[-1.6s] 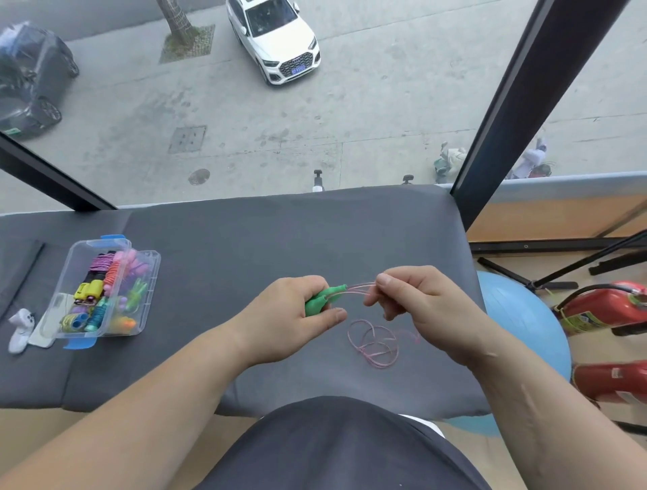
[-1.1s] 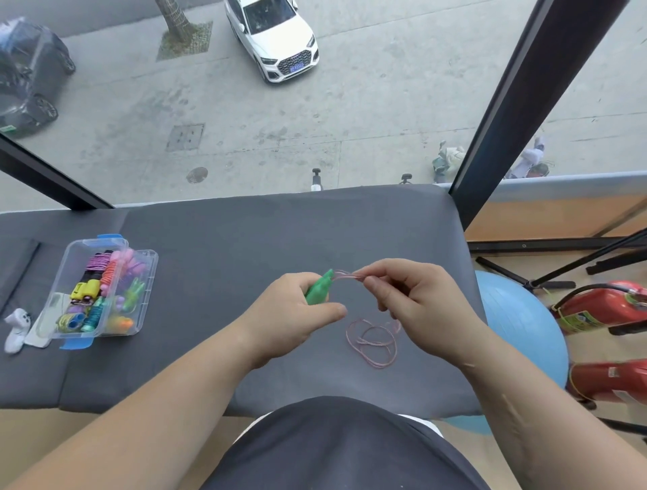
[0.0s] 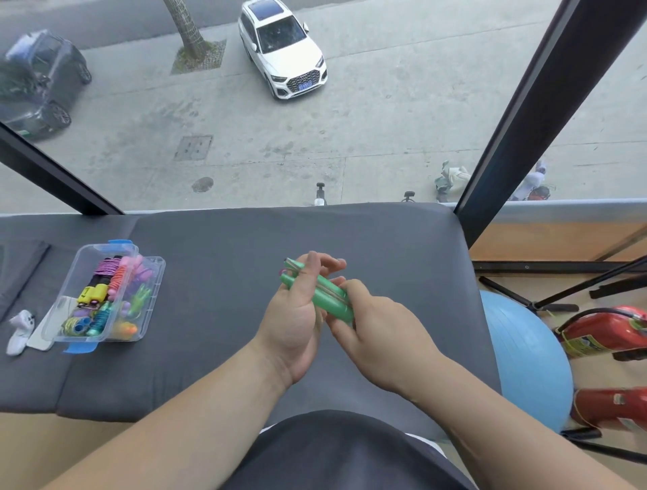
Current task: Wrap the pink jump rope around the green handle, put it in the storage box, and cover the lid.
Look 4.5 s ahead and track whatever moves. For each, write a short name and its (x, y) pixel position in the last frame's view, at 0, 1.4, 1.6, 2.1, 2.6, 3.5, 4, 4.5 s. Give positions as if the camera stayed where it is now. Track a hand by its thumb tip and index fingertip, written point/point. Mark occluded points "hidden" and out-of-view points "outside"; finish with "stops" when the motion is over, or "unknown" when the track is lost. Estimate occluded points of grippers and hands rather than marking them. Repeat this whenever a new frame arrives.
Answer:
pink jump rope with green handles: (323, 294) (326, 291) (340, 315) (333, 309) (333, 283) (333, 319) (340, 307) (338, 289)
left hand: (317, 254)/(336, 267) (332, 316)/(321, 294) (343, 343)/(340, 317) (340, 328)/(332, 310) (338, 300)/(310, 286) (335, 334)/(312, 317) (345, 322)/(316, 305) (339, 304)/(312, 294)
right hand: (327, 311)/(340, 296) (376, 313)/(384, 328) (369, 318)/(381, 328) (351, 299)/(342, 301) (381, 313)/(371, 312) (346, 299)/(358, 314) (382, 294)/(384, 307) (365, 312)/(370, 321)

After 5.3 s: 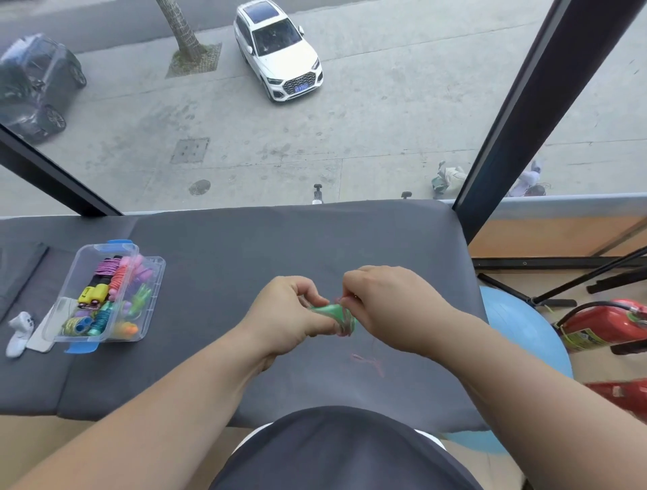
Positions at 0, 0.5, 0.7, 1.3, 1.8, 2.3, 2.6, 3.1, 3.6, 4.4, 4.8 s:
pink jump rope with green handles: (335, 314) (342, 287) (350, 285) (347, 332) (339, 297) (348, 274) (363, 293) (356, 340) (345, 285) (364, 333) (349, 319)
left hand: (339, 331)/(320, 314) (336, 298)/(324, 288) (344, 299)/(336, 283) (339, 345)/(343, 327) (346, 311)/(324, 291) (345, 282)/(324, 277) (355, 300)/(342, 285) (351, 344)/(342, 331) (335, 288)/(322, 285) (353, 330)/(353, 323) (342, 311)/(335, 307)
right hand: (339, 293)/(351, 299) (367, 309)/(367, 319) (370, 310)/(367, 319) (352, 306)/(356, 313) (359, 289)/(346, 292) (376, 308)/(385, 319) (373, 318)/(374, 319) (352, 312)/(358, 317) (364, 313)/(376, 328) (382, 314)/(383, 317) (357, 298)/(362, 305)

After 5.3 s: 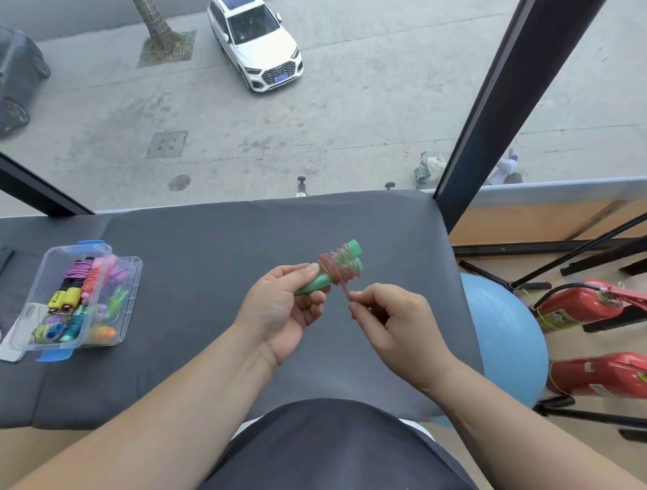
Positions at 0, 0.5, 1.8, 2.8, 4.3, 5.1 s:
pink jump rope with green handles: (333, 269) (355, 350) (354, 288) (323, 303) (311, 311) (306, 318)
left hand: (319, 271)/(313, 269) (342, 345)/(333, 331) (336, 288)/(336, 281) (325, 294)/(329, 290) (330, 281)/(312, 289) (336, 295)/(328, 300)
right hand: (355, 303)/(355, 306) (357, 326)/(360, 326) (361, 315)/(361, 315) (341, 295)/(345, 304) (352, 292)/(351, 292) (359, 288)/(354, 286)

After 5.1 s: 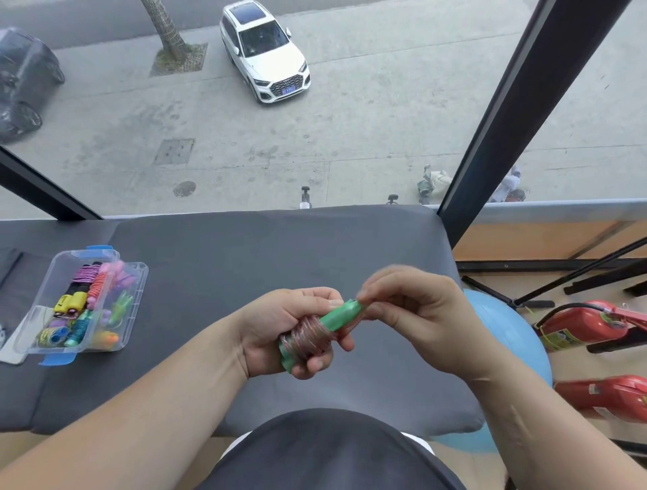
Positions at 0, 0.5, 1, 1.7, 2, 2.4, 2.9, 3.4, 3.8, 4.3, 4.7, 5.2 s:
pink jump rope with green handles: (314, 333) (338, 312) (347, 315) (344, 302) (344, 298) (345, 304) (342, 308) (281, 308) (62, 339) outside outside outside
left hand: (344, 311)/(336, 316) (336, 283)/(336, 289) (341, 305)/(338, 312) (349, 299)/(333, 308) (337, 277)/(329, 289) (346, 283)/(345, 294) (338, 285)/(332, 297) (282, 291)/(274, 300) (117, 306)/(120, 318) (33, 329)/(30, 339) (5, 325)/(11, 319) outside/(1, 296)
right hand: (367, 306)/(363, 303) (375, 298)/(371, 302) (376, 302)/(366, 293) (371, 300)/(362, 302) (350, 294)/(352, 275) (350, 294)/(351, 290) (340, 304)/(346, 297) (274, 321)/(284, 315) (110, 331)/(145, 311) (26, 335)/(38, 339) (6, 319)/(30, 312) outside

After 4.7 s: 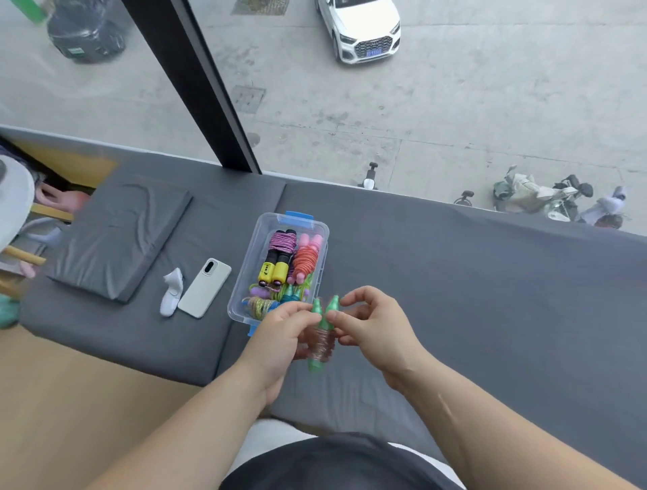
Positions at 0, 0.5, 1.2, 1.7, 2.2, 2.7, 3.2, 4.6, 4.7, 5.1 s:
pink jump rope with green handles: (321, 335) (157, 225) (245, 222) (295, 253) stops
clear storage box with blue latches: (281, 271) (281, 271) (281, 271) (286, 281) (249, 270) (255, 275) (319, 316) (329, 313) stops
clear lid with blue handle: hidden hidden hidden hidden (301, 280) (309, 278) (436, 232) (327, 299) stops
left hand: (316, 318)/(323, 314) (244, 273)/(246, 262) (282, 269)/(274, 265) (248, 282)/(246, 272) (202, 275)/(211, 266) (209, 285)/(216, 276) (289, 278)/(298, 279) (293, 283)/(284, 272) (293, 285)/(275, 277) (293, 283)/(270, 292)
right hand: (327, 315)/(341, 309) (248, 260)/(246, 262) (275, 274)/(279, 270) (325, 283)/(321, 286) (312, 295)/(319, 296) (340, 284)/(345, 286) (452, 261)/(461, 273) (383, 309)/(396, 311) (384, 310)/(410, 316) (387, 310)/(384, 325)

